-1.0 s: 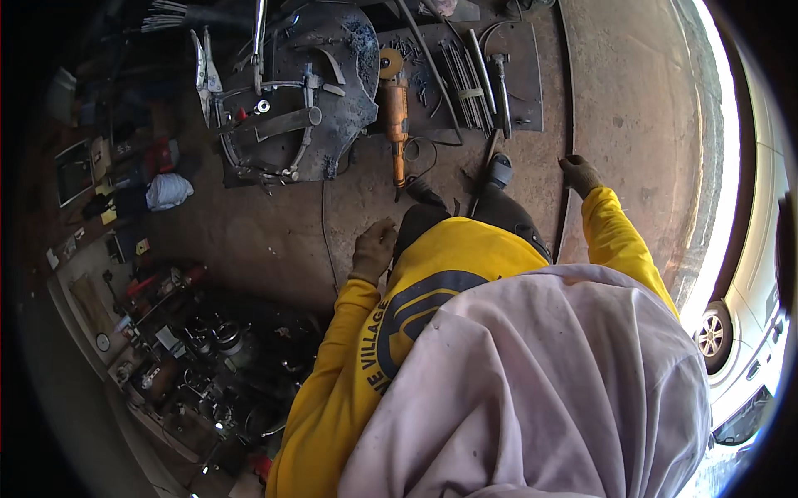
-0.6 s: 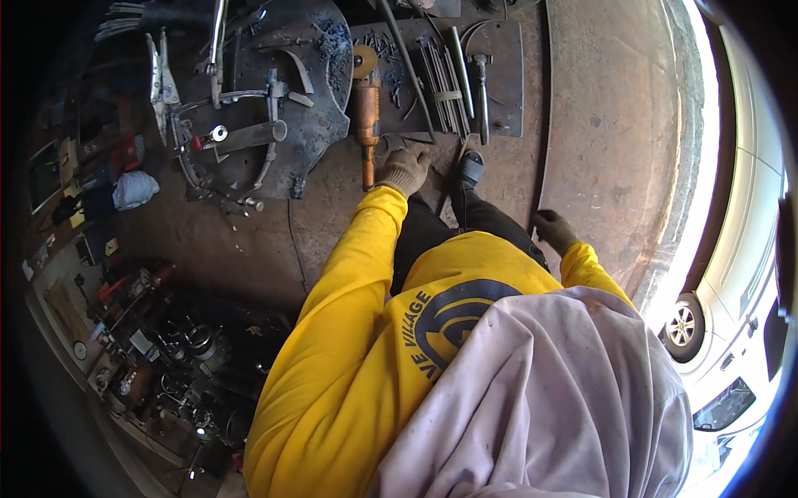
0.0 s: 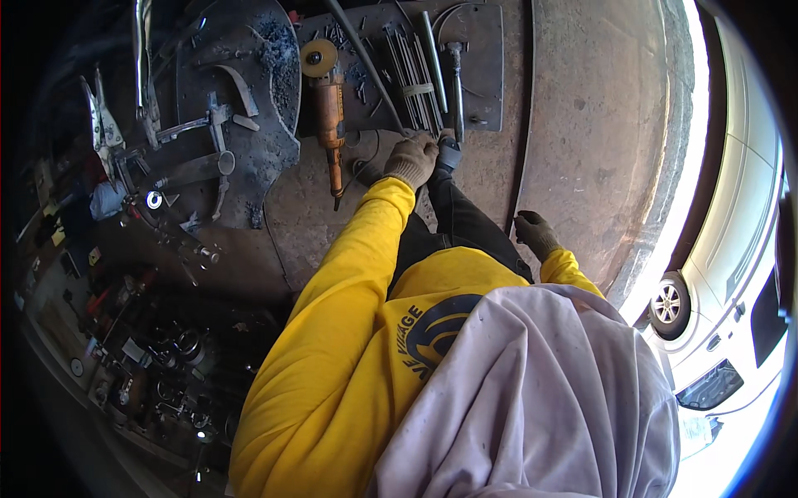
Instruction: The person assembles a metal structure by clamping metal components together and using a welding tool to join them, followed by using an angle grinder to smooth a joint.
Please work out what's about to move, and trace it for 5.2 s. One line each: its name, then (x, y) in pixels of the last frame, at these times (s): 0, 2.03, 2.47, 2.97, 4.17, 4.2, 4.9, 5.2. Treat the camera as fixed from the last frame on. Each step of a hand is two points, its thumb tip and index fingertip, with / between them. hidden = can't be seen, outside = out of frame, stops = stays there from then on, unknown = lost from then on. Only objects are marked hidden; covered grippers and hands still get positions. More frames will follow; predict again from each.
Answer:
thin metal rod: hidden (228, 148) (212, 147) (210, 152) (192, 158) (191, 158) (193, 157) (193, 169)
left hand: (437, 147)/(430, 146) (259, 235)/(249, 227) (275, 235)/(269, 228) (277, 234)/(275, 223) (288, 258)/(282, 250) (290, 257)/(284, 250) (300, 263)/(295, 252) (303, 260)/(299, 249)
right hand: (516, 216)/(517, 214) (244, 202)/(232, 184) (228, 198)/(217, 188) (225, 202)/(212, 193) (190, 225)/(199, 206) (189, 226)/(198, 206) (196, 224)/(201, 205) (190, 224)/(193, 203)

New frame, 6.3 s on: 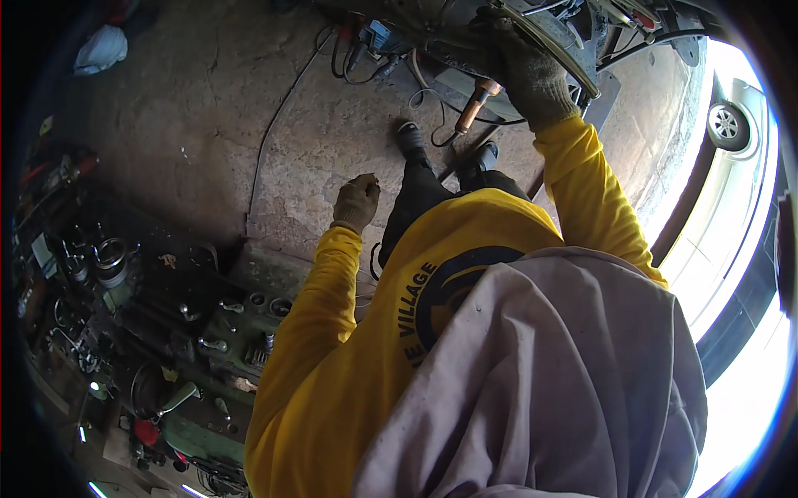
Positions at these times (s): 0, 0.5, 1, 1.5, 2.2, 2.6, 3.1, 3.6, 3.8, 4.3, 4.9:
thin metal rod: (545, 7) (536, 8) (528, 9) (507, 1) outside outside (495, 1) (509, 3) (519, 0) hidden hidden
left hand: (376, 183)/(373, 179) (370, 181)/(368, 176) (364, 183)/(363, 176) (338, 188)/(336, 182) (364, 182)/(360, 174) (362, 186)/(355, 178) (366, 180)/(361, 174) (352, 188)/(348, 183) (368, 146)/(374, 134) outside/(541, 6) outside/(527, 1)
right hand: (493, 37)/(478, 23) (491, 34)/(477, 19) (482, 45)/(467, 24) (468, 17)/outside (424, 38)/(418, 30) (432, 32)/(419, 19) (450, 33)/(441, 11) (468, 34)/(455, 11) (472, 30)/(461, 7) (459, 34)/(452, 5) (475, 73)/(472, 47)

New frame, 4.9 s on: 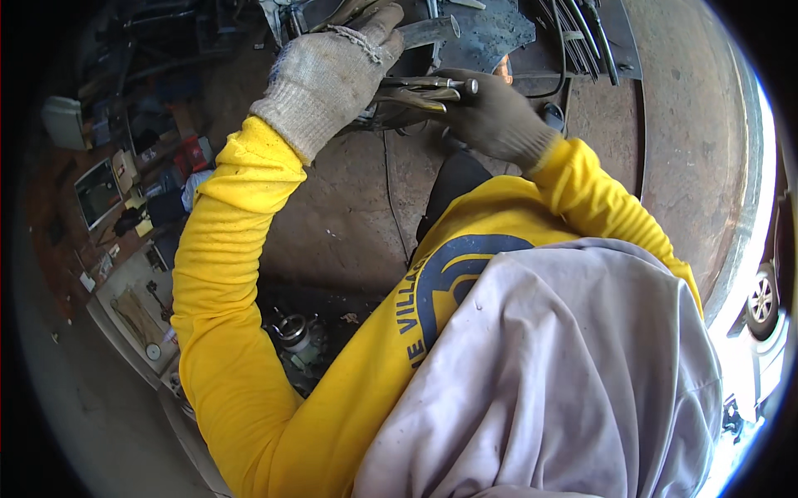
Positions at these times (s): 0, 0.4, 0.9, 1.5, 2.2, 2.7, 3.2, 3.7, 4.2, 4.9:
left hand: (351, 54)/(399, 29) (383, 44)/(393, 20) (383, 52)/(382, 42) (389, 43)/(394, 33) (375, 53)/(380, 43) (373, 51)/(378, 41) (373, 59)/(381, 47) (386, 51)/(401, 42) (388, 47)/(408, 39) (377, 49)/(404, 40)
right hand: (433, 118)/(416, 96) (514, 124)/(510, 108) (431, 112)/(434, 91) (460, 119)/(451, 111) (425, 108)/(428, 99) (400, 115)/(406, 111) (412, 117)/(414, 106) (556, 184)/(551, 170) (525, 171)/(527, 159) (515, 146)/(517, 135)

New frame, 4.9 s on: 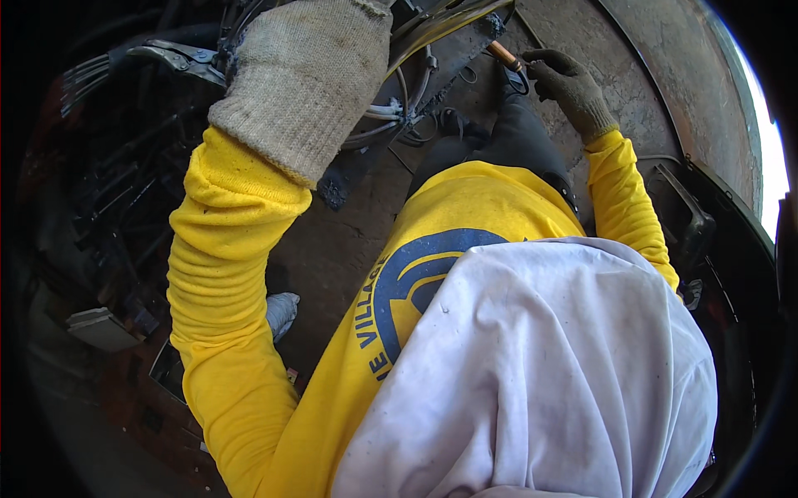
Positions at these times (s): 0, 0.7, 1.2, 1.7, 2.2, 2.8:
left hand: (338, 39)/(358, 12) (344, 44)/(359, 13) (350, 71)/(352, 21) (366, 87)/(363, 33) (359, 75)/(363, 19) (355, 39)/outside
right hand: (533, 66)/(524, 57) (545, 107)/(544, 106) (558, 110)/(558, 115) (562, 98)/(563, 103) (500, 43)/(481, 45) (407, 109)/(377, 99)

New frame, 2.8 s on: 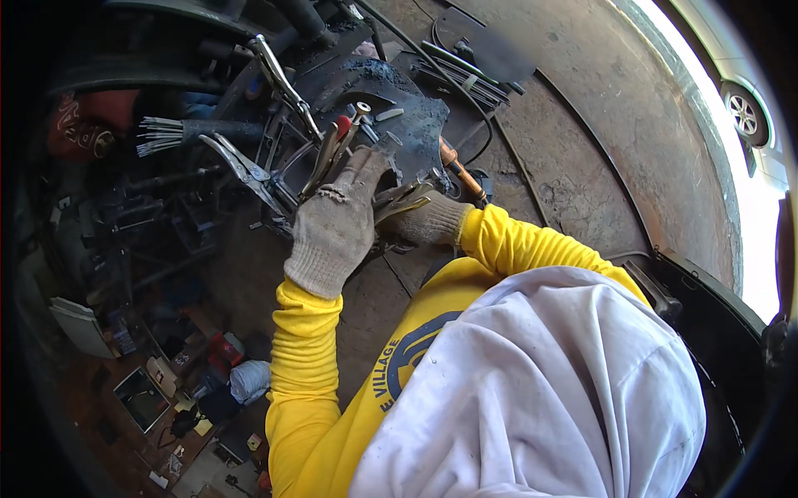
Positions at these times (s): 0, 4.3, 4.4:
thin metal rod: hidden (515, 118) (501, 111)
left hand: (360, 197)/(380, 155) (465, 296)/(462, 288) (467, 296)/(462, 288)
right hand: (390, 236)/(370, 225) (523, 129)/(526, 134) (514, 123)/(519, 130)

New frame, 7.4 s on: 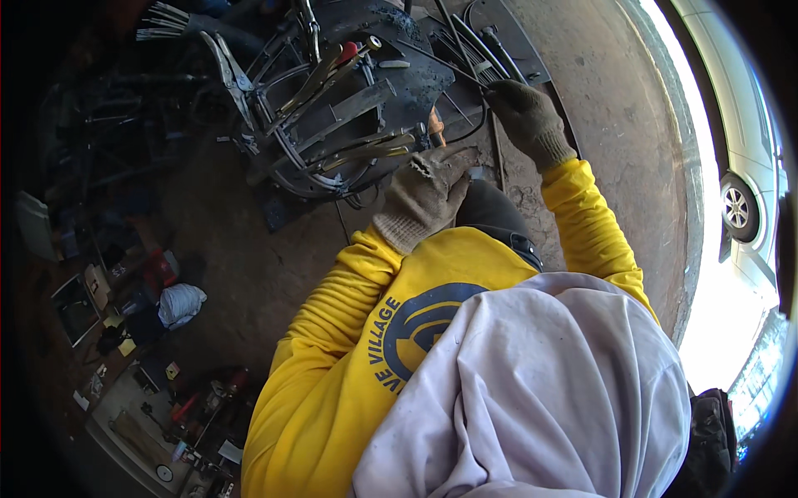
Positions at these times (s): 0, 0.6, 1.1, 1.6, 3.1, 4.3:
thin metal rod: (443, 63) (445, 53) (446, 45) (449, 38) (438, 25) (443, 30)
short steel pipe: (483, 47) (483, 47) (483, 47) (469, 41) (506, 11) outside
left hand: (466, 178)/(473, 157) (441, 54)/(430, 30) (427, 46)/(418, 35) (431, 45)/(424, 31) (425, 37)/(414, 21) (423, 36)/(413, 21)
right hand: (492, 100)/(493, 94) (442, 48)/(433, 48) (504, 37)/(501, 44) (480, 57)/(488, 56) (484, 44)/(479, 35) (474, 32)/(471, 32)

